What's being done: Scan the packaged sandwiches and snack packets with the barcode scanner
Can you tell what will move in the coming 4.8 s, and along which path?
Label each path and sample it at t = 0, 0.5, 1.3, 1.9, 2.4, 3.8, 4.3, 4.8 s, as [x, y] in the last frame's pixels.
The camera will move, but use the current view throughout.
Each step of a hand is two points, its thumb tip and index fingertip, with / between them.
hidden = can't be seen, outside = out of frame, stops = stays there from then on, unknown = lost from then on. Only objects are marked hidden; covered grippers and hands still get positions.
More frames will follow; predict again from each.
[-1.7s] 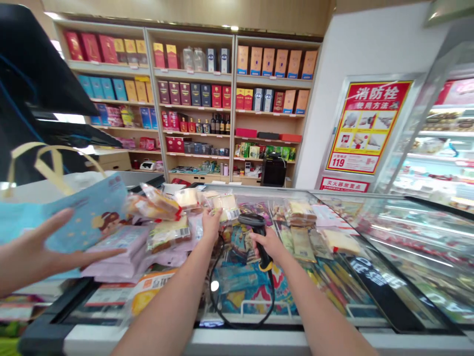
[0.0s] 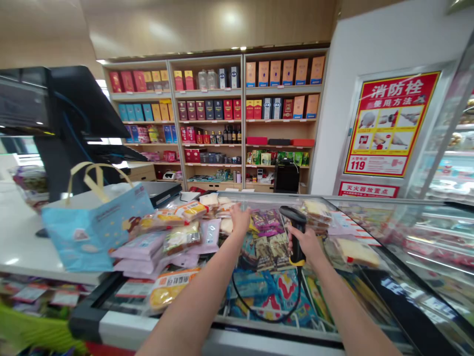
black and yellow barcode scanner: [295, 228] [262, 233] [271, 231] [266, 243] [266, 245] [361, 238] [356, 241] [345, 242]
wrapped sandwich: [209, 200] [187, 200] [239, 212] [245, 218] [245, 218] hidden [359, 245] [359, 245]
left hand: [248, 208]/[243, 204] [203, 215]/[191, 203] [236, 217]/[240, 213] [240, 220]/[239, 220] [239, 220]/[239, 219] unknown
right hand: [285, 226]/[290, 233] [252, 232]/[257, 234] [259, 231]/[265, 236] [259, 252]/[266, 250] [259, 255]/[264, 253] [345, 233]/[347, 242] [342, 236]/[343, 242] [327, 241]/[332, 246]

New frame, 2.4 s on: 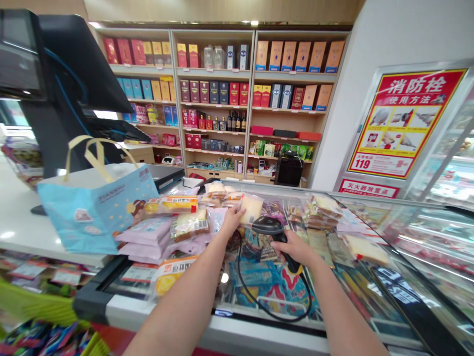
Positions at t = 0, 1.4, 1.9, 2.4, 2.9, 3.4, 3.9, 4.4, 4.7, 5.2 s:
black and yellow barcode scanner: [277, 236] [379, 237] [374, 239] [360, 239] [294, 222] [283, 226] [285, 224] [285, 224] [289, 223] [289, 222]
wrapped sandwich: [251, 208] hidden [365, 241] stops
pink snack packet: hidden hidden hidden [195, 192] [195, 192] [205, 202] [215, 214] [238, 207] [254, 202] [256, 209]
right hand: [270, 246]/[275, 244] [364, 231]/[362, 239] [360, 233]/[357, 239] [342, 237]/[345, 242] [283, 223]/[289, 228] [272, 227]/[278, 230] [274, 226]/[279, 227] [275, 225]/[279, 227] [279, 221]/[284, 227] [279, 222]/[283, 224]

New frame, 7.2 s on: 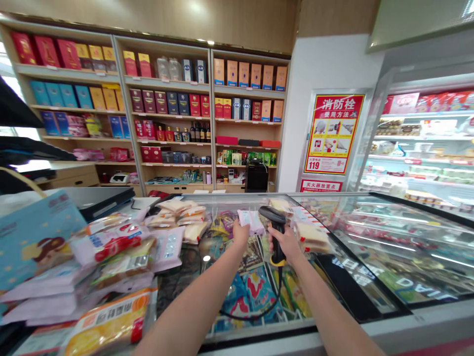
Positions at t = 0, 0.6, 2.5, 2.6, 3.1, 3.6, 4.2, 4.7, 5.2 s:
black and yellow barcode scanner: [276, 227] [284, 231] [244, 235] [246, 235] [249, 232] [241, 242] [241, 246] [242, 244] [279, 221]
pink snack packet: [168, 247] [168, 247] hidden [210, 218] [211, 222] [196, 220] [198, 230] [207, 230] hidden
right hand: [265, 228]/[269, 229] [274, 231]/[279, 235] [234, 236]/[239, 240] [234, 236]/[239, 240] [237, 235]/[242, 239] [231, 250]/[239, 248] [232, 256]/[240, 252] [234, 250]/[239, 248] [270, 221]/[273, 225]

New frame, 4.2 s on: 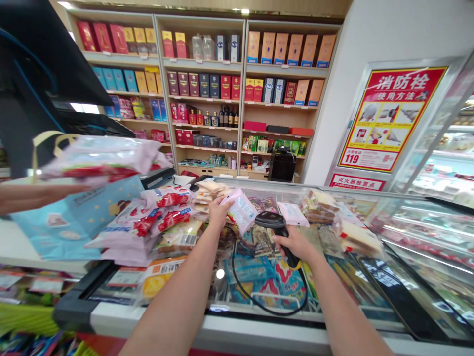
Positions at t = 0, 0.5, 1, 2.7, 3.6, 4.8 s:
black and yellow barcode scanner: [278, 231] [280, 229] [321, 213] [314, 214] [315, 214] [286, 219]
pink snack packet: [241, 210] [250, 211] hidden [297, 209] stops
pink snack packet: hidden [258, 217] [258, 217] [258, 217] hidden [257, 200]
pink snack packet: hidden hidden hidden [249, 185] [212, 200] [212, 200]
right hand: [270, 239]/[276, 236] [273, 233]/[276, 233] [311, 211]/[312, 216] [305, 216]/[307, 223] [305, 217]/[307, 221] [278, 222]/[282, 224]

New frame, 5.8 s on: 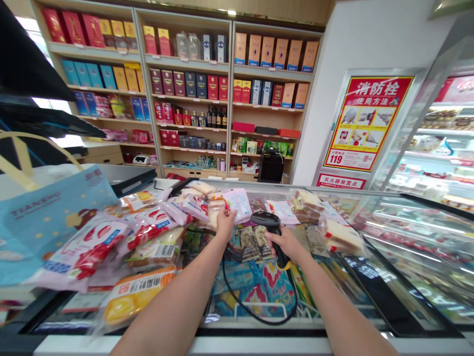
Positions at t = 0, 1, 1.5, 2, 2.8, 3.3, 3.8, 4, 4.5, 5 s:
black and yellow barcode scanner: [272, 230] [311, 215] [295, 217] [275, 217] [254, 231] [253, 232] [269, 219] [299, 218] [336, 227] [312, 225]
pink snack packet: [238, 205] [289, 205] [286, 209] [286, 209] [286, 209] [286, 209] [286, 209] hidden hidden hidden
pink snack packet: [193, 207] [193, 207] [193, 199] [208, 192] [226, 201] [227, 202] [245, 201] [265, 194] [293, 202] [288, 203]
left hand: [237, 210]/[233, 203] [281, 201]/[275, 199] [222, 209]/[212, 201] [203, 187]/[203, 185] [217, 203]/[221, 197] [218, 202]/[221, 197] [238, 204]/[237, 202] [261, 197]/[254, 194] [289, 203]/[282, 195] [239, 203]/[229, 200]
right hand: [263, 234]/[268, 236] [300, 213]/[303, 216] [284, 216]/[289, 220] [264, 216]/[268, 221] [244, 232]/[248, 237] [243, 234]/[249, 242] [260, 219]/[265, 229] [288, 216]/[292, 225] [323, 223]/[324, 232] [299, 224]/[302, 228]

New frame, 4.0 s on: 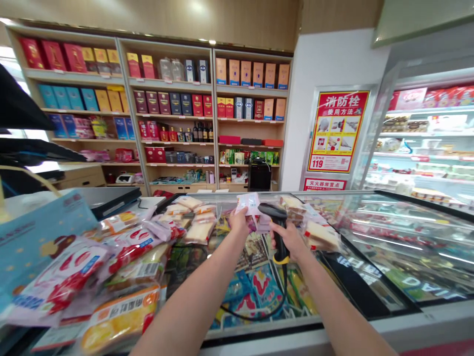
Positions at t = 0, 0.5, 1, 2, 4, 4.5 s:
black and yellow barcode scanner: [277, 223] [310, 228] [289, 229] [244, 235] [331, 236] [321, 237]
pink snack packet: [248, 204] [274, 209] [270, 210] stops
left hand: [246, 207]/[239, 205] [272, 210]/[266, 203] [225, 216]/[215, 213] unknown
right hand: [267, 223]/[272, 231] [298, 226]/[301, 234] [277, 229]/[281, 233] [233, 239]/[240, 240] [318, 231]/[319, 240] [308, 236]/[306, 231]

